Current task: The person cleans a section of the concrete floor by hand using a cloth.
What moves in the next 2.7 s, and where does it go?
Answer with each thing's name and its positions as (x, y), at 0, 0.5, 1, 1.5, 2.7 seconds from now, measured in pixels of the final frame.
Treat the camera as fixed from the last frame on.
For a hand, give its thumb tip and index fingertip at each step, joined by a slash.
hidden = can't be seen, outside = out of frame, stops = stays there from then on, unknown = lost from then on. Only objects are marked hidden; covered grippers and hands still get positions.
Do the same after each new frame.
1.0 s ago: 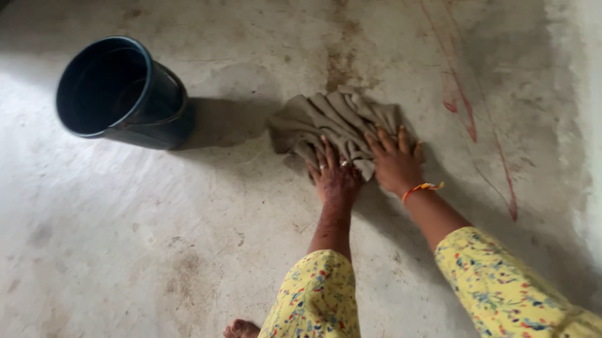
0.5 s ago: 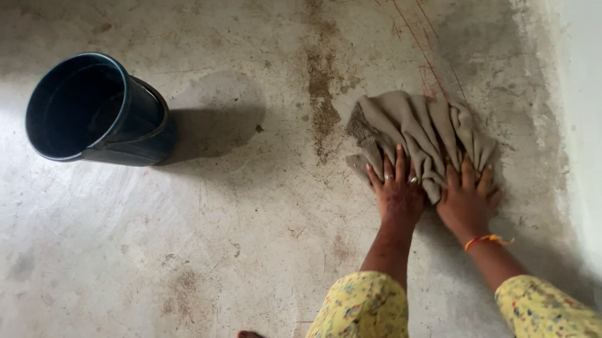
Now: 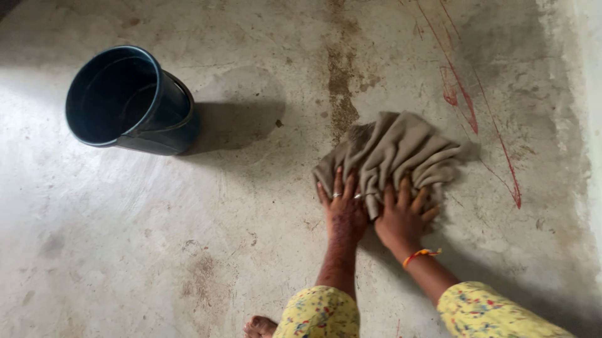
grey-brown cleaning cloth: (390, 160) (353, 152) (341, 123) (356, 131) (357, 87)
left hand: (370, 197)/(365, 173) (334, 185)/(325, 162) (330, 158)/(316, 139) (358, 179)/(342, 155) (358, 125)/(342, 102)
right hand: (379, 206)/(389, 182) (351, 193)/(350, 169) (350, 159)/(343, 141) (376, 178)/(370, 158) (368, 125)/(368, 107)

